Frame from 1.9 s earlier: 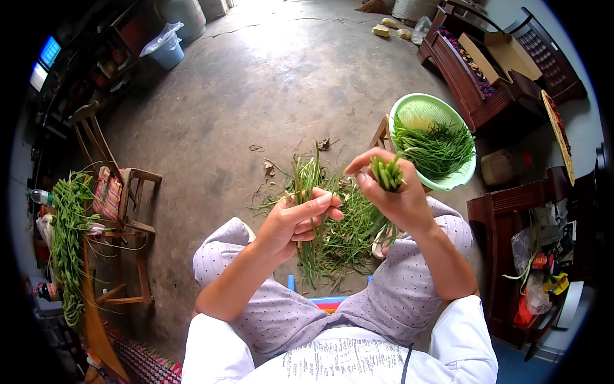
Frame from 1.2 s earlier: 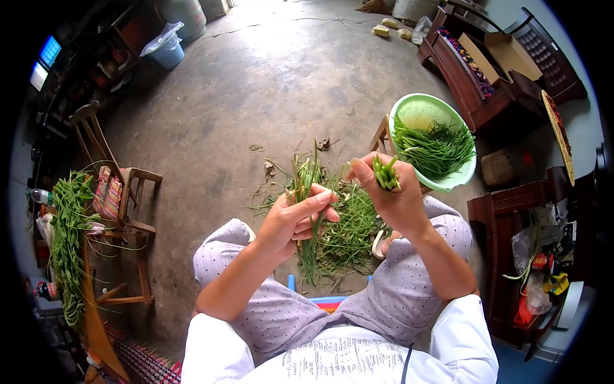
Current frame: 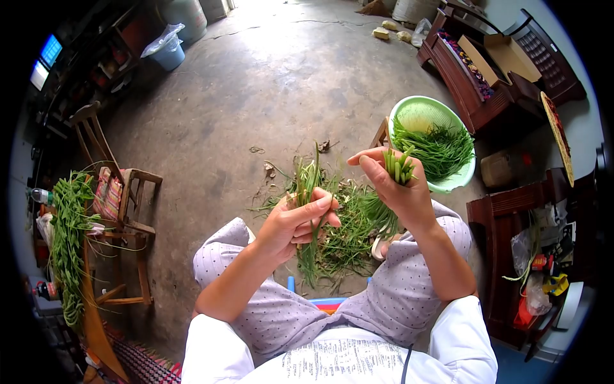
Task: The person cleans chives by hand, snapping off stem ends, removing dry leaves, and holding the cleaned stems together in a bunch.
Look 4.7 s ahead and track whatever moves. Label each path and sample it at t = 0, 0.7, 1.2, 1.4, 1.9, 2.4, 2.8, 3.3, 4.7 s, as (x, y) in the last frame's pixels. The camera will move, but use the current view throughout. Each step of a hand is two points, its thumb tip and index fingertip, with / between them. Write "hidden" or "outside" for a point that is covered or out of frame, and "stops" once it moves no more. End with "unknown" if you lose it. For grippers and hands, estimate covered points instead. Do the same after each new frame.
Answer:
thick bunch of cleaned green chives: (393, 190) (385, 195) (381, 194) (374, 200) (404, 183) (365, 192) (377, 194) (385, 202) (378, 200)
small bunch of untrimmed chives: (307, 207) (308, 206) (318, 203) (325, 207) (301, 211) (324, 204) (316, 201) (312, 204) hidden
left hand: (322, 197)/(330, 203) (327, 198)/(333, 202) (346, 217)/(351, 214) (352, 221)/(357, 221) (319, 205)/(332, 209) (340, 201)/(348, 204) (324, 188)/(333, 188) (314, 177)/(332, 182) (343, 198)/(337, 188)
right hand: (361, 163)/(356, 167) (353, 179)/(347, 172) (356, 163)/(362, 173) (346, 171)/(339, 170) (416, 126)/(409, 121) (333, 189)/(334, 189) (344, 176)/(346, 177) (364, 161)/(359, 162) (352, 165)/(356, 166)

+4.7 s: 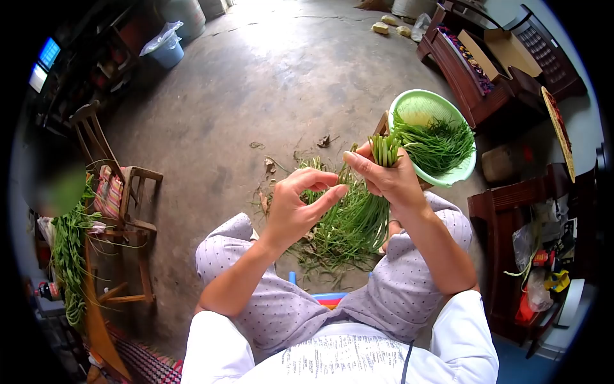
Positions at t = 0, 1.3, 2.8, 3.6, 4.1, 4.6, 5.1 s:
thick bunch of cleaned green chives: (377, 192) (372, 193) (380, 180) (386, 187) (395, 181) (378, 189) (369, 195)
small bunch of untrimmed chives: hidden (296, 188) (304, 195) (305, 197) (304, 197) (310, 197) (312, 208)
left hand: (341, 191)/(335, 181) (330, 186)/(330, 185) (328, 187)/(335, 194) (325, 192)/(337, 197) (331, 198)/(339, 203) (336, 199)/(345, 197) (326, 184)/(336, 202)
right hand: (350, 157)/(354, 158) (339, 173)/(340, 172) (346, 174)/(347, 173) (354, 169)/(351, 164) (387, 135)/(381, 139) (358, 157)/(373, 170) (342, 166)/(341, 167)

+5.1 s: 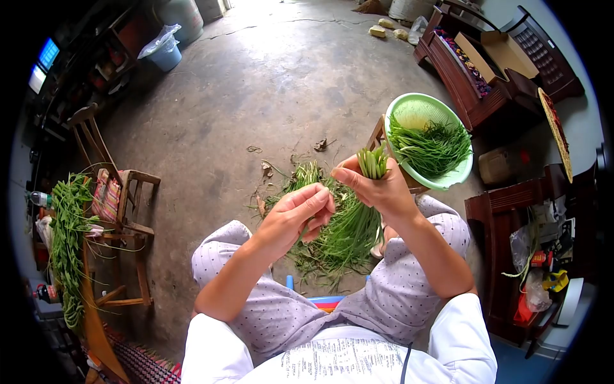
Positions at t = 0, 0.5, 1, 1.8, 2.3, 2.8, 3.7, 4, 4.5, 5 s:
thick bunch of cleaned green chives: (366, 200) (385, 192) (366, 200) (369, 190) stops
left hand: (322, 189)/(332, 208) (319, 190)/(324, 209) (324, 188)/(329, 190) stops
right hand: (338, 171)/(337, 172) (366, 153)/(365, 160) (338, 181)/(341, 180) (340, 177)/(343, 177) (342, 179)/(344, 176) (347, 173)/(348, 170) (342, 178)/(342, 174) (342, 179)/(337, 175) (341, 183)/(338, 177) (346, 177)/(345, 174)

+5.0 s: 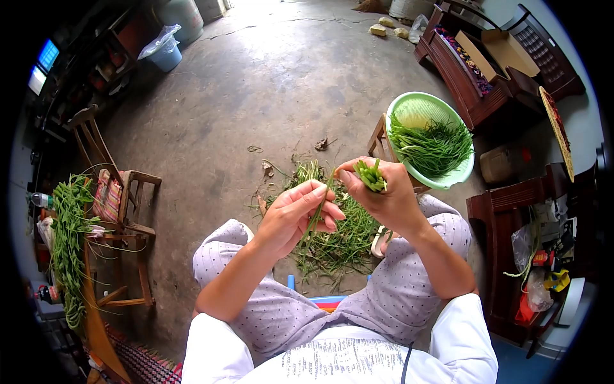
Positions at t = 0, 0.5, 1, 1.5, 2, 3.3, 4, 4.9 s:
thick bunch of cleaned green chives: (370, 186) (375, 186) (387, 185) (385, 192) (396, 191) (401, 181) (395, 190) (407, 179)
left hand: (317, 186)/(329, 194) (318, 188)/(328, 196) (318, 187)/(329, 196) (316, 180)/(352, 193) (317, 199)/(341, 201) (314, 216)/(317, 206) (335, 210)/(331, 204) (319, 197)/(320, 199)
right hand: (346, 177)/(345, 174) (343, 178)/(346, 179) (357, 171)/(355, 165) (366, 143)/(355, 149) (406, 119)/(387, 118) (463, 109)/(450, 101) (472, 111)/(465, 104) (497, 111)/(496, 107)

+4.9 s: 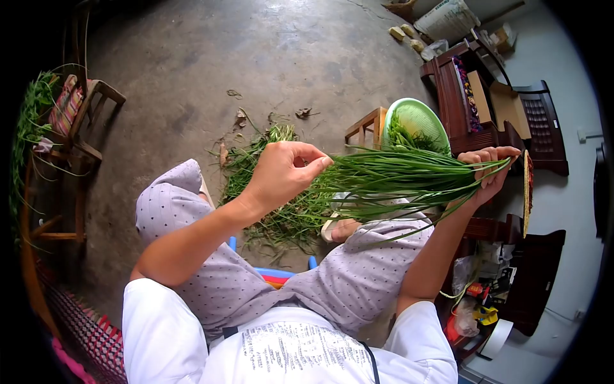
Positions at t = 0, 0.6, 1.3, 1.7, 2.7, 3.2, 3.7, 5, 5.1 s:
thick bunch of cleaned green chives: (416, 177) (412, 179) (411, 178) (410, 177) (410, 172) (408, 171) (412, 168) (409, 171) (392, 168)
left hand: (326, 163)/(324, 165) (344, 183)/(343, 178) (348, 184)/(344, 179) (332, 167)/(331, 166) (352, 189)/(358, 181) (354, 188)/(357, 183) (334, 175)/(332, 172) (366, 178)/(356, 148) (377, 200)/(368, 137)
right hand: (515, 155)/(519, 152) (513, 154)/(516, 150) (508, 149)/(510, 146) (508, 151)/(512, 146) (499, 140)/(505, 137) (498, 140)/(502, 134) (506, 147)/(510, 143) (479, 135)/(472, 131) (438, 124)/(422, 132)

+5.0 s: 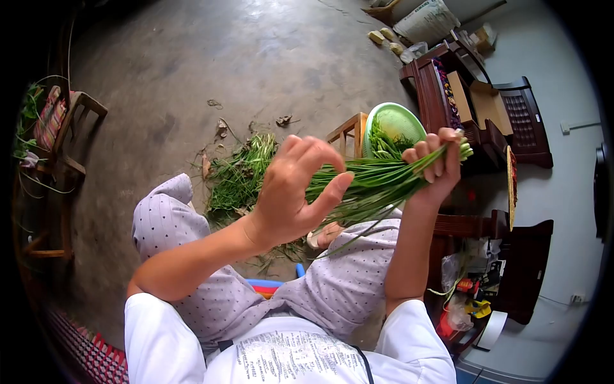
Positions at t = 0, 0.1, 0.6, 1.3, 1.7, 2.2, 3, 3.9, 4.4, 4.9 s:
thick bunch of cleaned green chives: (391, 180) (374, 178) (356, 178) (350, 182) (349, 188) (357, 173) (363, 173) (370, 168) (368, 169) hidden
left hand: (349, 190)/(338, 160) (361, 210)/(349, 147) (355, 201)/(356, 195) (351, 197)/(353, 202) (356, 171)/(373, 197) (341, 166)/(354, 155) (265, 117)/(262, 106) (283, 169)/(285, 161) (299, 166)/(298, 164) (252, 147)/(268, 131)
right hand: (460, 140)/(453, 137) (419, 132)/(403, 141) (384, 125)/(370, 137) (375, 132)/(356, 134) (384, 128)/(371, 140) (391, 126)/(368, 122) (434, 126)/(433, 122) (449, 130)/(449, 122) (444, 128)/(445, 118) unknown

